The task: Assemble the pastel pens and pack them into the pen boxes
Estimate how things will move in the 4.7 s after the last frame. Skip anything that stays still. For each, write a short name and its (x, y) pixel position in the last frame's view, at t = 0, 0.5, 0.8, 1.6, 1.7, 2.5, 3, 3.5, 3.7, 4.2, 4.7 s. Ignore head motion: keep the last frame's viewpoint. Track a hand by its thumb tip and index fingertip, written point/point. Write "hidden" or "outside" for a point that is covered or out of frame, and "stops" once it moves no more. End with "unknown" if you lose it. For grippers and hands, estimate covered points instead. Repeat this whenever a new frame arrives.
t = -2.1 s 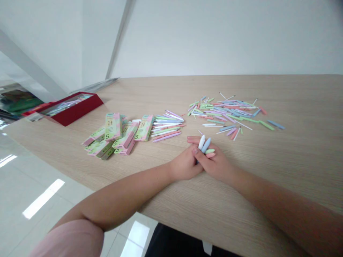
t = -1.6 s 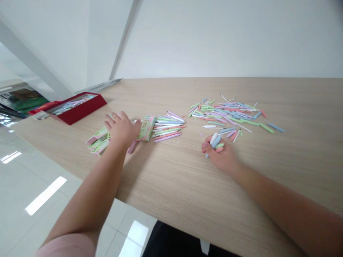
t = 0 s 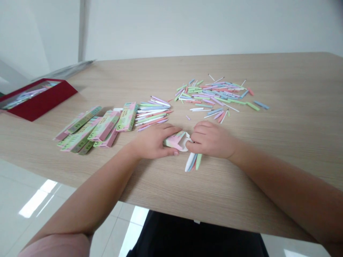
pink and green pen box: (167, 138) (167, 139) (170, 140) (169, 140) (169, 140) (170, 139) (168, 138) (173, 139) stops
bunch of pastel pens: (195, 153) (199, 139) (201, 139) (191, 139) (191, 139) (194, 138) (196, 140) (197, 140) (196, 140) (197, 141) (194, 140)
pastel green pen: (199, 159) (199, 138) (201, 138) hidden hidden hidden (197, 144) (199, 143) (197, 144) (198, 144) hidden
left hand: (179, 157)/(183, 132) (184, 150)/(188, 134) (188, 153)/(191, 134) (190, 155)/(190, 135) (190, 154)/(189, 135) (190, 154)/(189, 135) (189, 154)/(188, 133) (191, 153)/(189, 133) (190, 153)/(188, 133) (194, 153)/(190, 134) (186, 157)/(188, 130)
right hand: (192, 143)/(188, 147) (195, 145)/(204, 138) (195, 145)/(210, 140) (185, 144)/(192, 134) (185, 142)/(192, 131) (186, 140)/(183, 123) (206, 113)/(196, 116) (209, 108)/(198, 111) (202, 112)/(194, 115) (204, 112)/(195, 115) (193, 153)/(188, 132)

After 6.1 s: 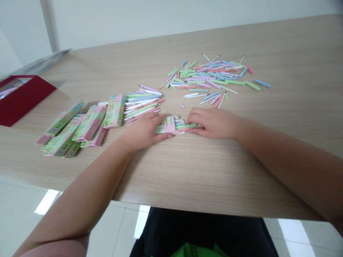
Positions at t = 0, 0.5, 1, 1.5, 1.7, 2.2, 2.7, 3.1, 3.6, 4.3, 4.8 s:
pastel green pen: (188, 127) (186, 127) (186, 123) (211, 72) (251, 95) (208, 97) (187, 118) (181, 121) (183, 125) (180, 129) hidden
right hand: (190, 131)/(189, 128) (191, 130)/(187, 128) (198, 123)/(198, 121) (225, 68)/(219, 82) (228, 75)/(231, 82) (219, 83)/(221, 87) (200, 114)/(205, 109) (189, 119)/(195, 118) (192, 127)/(188, 125) (184, 130)/(184, 130) (188, 137)/(181, 121)

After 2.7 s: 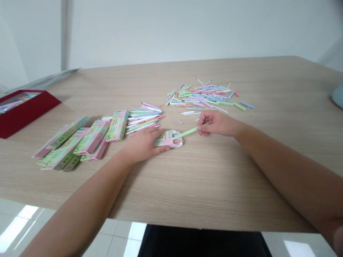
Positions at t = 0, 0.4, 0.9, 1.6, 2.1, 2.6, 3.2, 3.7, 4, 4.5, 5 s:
pink and green pen box: (154, 141) (154, 142) (154, 141) (156, 143) (158, 143) (159, 144) (160, 144) (162, 143) (162, 143) (162, 143) (164, 141)
pastel green pen: (185, 133) (180, 136) (182, 139) (179, 144) hidden hidden hidden hidden hidden hidden hidden
left hand: (170, 148)/(168, 131) (171, 149)/(169, 133) (171, 148)/(169, 132) (173, 151)/(172, 133) (174, 152)/(172, 134) (174, 154)/(173, 135) (176, 153)/(174, 135) (177, 153)/(175, 133) (175, 153)/(174, 134) (174, 153)/(174, 134) (172, 155)/(174, 134)
right hand: (197, 130)/(201, 126) (187, 135)/(192, 133) (190, 142)/(187, 140) (183, 145)/(183, 145) (187, 151)/(180, 136) (185, 155)/(180, 140) (187, 149)/(185, 146) (182, 147)/(181, 146) (185, 142)/(184, 141) (184, 147)/(177, 146) (187, 148)/(180, 148)

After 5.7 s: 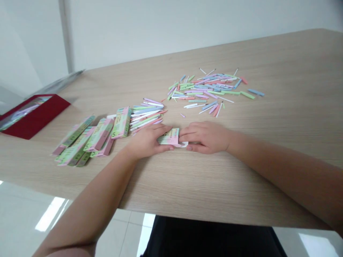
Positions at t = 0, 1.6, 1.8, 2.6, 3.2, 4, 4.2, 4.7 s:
pink and green pen box: (160, 138) (24, 162) hidden hidden (22, 166) stops
pink and green pen box: (78, 131) (78, 131) (78, 131) (123, 138) (167, 145) (168, 149) (168, 150) (167, 154)
purple and pink pens: (147, 125) (147, 125) (147, 125) (147, 125) (147, 125) (156, 127) (156, 126) (174, 110)
left hand: (174, 150)/(174, 129) (47, 149)/(37, 159) unknown
right hand: (187, 150)/(178, 145) (186, 141)/(179, 132) (185, 141)/(179, 131) (185, 140)/(178, 129) (184, 139)/(178, 130) (184, 142)/(176, 126) (184, 146)/(175, 129) (184, 137)/(177, 121)

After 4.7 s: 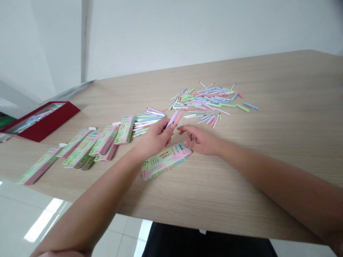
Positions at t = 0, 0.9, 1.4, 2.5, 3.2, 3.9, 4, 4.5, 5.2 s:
pink and green pen box: (166, 161) (168, 154) (167, 154) (161, 151) (162, 147) (148, 158) stops
purple and pink pens: (174, 121) (202, 121) (199, 124) (199, 129) (193, 137) (199, 135) (199, 136) (199, 136) (197, 129)
white pen: hidden (147, 131) (147, 131) (147, 131) (147, 131) (151, 130) (151, 130) (154, 129) (161, 128)
left hand: (175, 126)/(174, 132) (187, 159)/(186, 141) (186, 157)/(186, 141) (178, 157)/(183, 128) (177, 153)/(175, 130) (151, 131)/(150, 127) (152, 131)/(151, 128) (156, 131)/(155, 131) (164, 127)/(165, 128)
right hand: (182, 146)/(176, 131) (195, 116)/(196, 124) (191, 123)/(192, 130) (187, 134)/(182, 132) (184, 140)/(190, 144) (186, 133)/(189, 135) (186, 133)/(190, 135) (186, 133)/(189, 135) (187, 123)/(187, 125)

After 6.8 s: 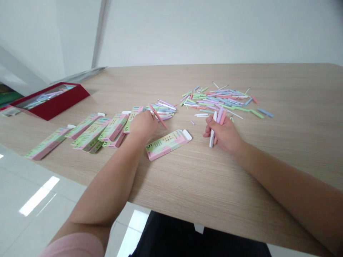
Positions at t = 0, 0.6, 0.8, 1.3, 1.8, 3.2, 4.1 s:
purple and pink pens: (220, 120) (218, 122) (217, 120) (219, 125) (216, 128) (214, 129) (213, 130)
pastel green pen: (164, 110) (161, 103) (182, 108) (206, 130) (209, 130) (207, 133) (206, 132)
coral pink pen: (159, 119) (163, 128) stops
pink and green pen box: (92, 133) (92, 133) (92, 133) (92, 133) (90, 133) (95, 131) (109, 130)
pink and green pen box: (114, 127) (114, 127) (114, 127) (114, 127) (114, 127) (118, 128) (121, 124)
left hand: (153, 117)/(152, 120) (161, 109)/(163, 109) (179, 118)/(179, 113) (183, 129)/(183, 114) (95, 140)/(92, 136) (92, 139)/(90, 137) (103, 127)/(107, 131)
right hand: (205, 118)/(207, 121) (207, 116)/(205, 122) (204, 119)/(201, 117) (206, 117)/(206, 123) (203, 119)/(207, 127) (199, 124)/(204, 130) (198, 125)/(202, 129)

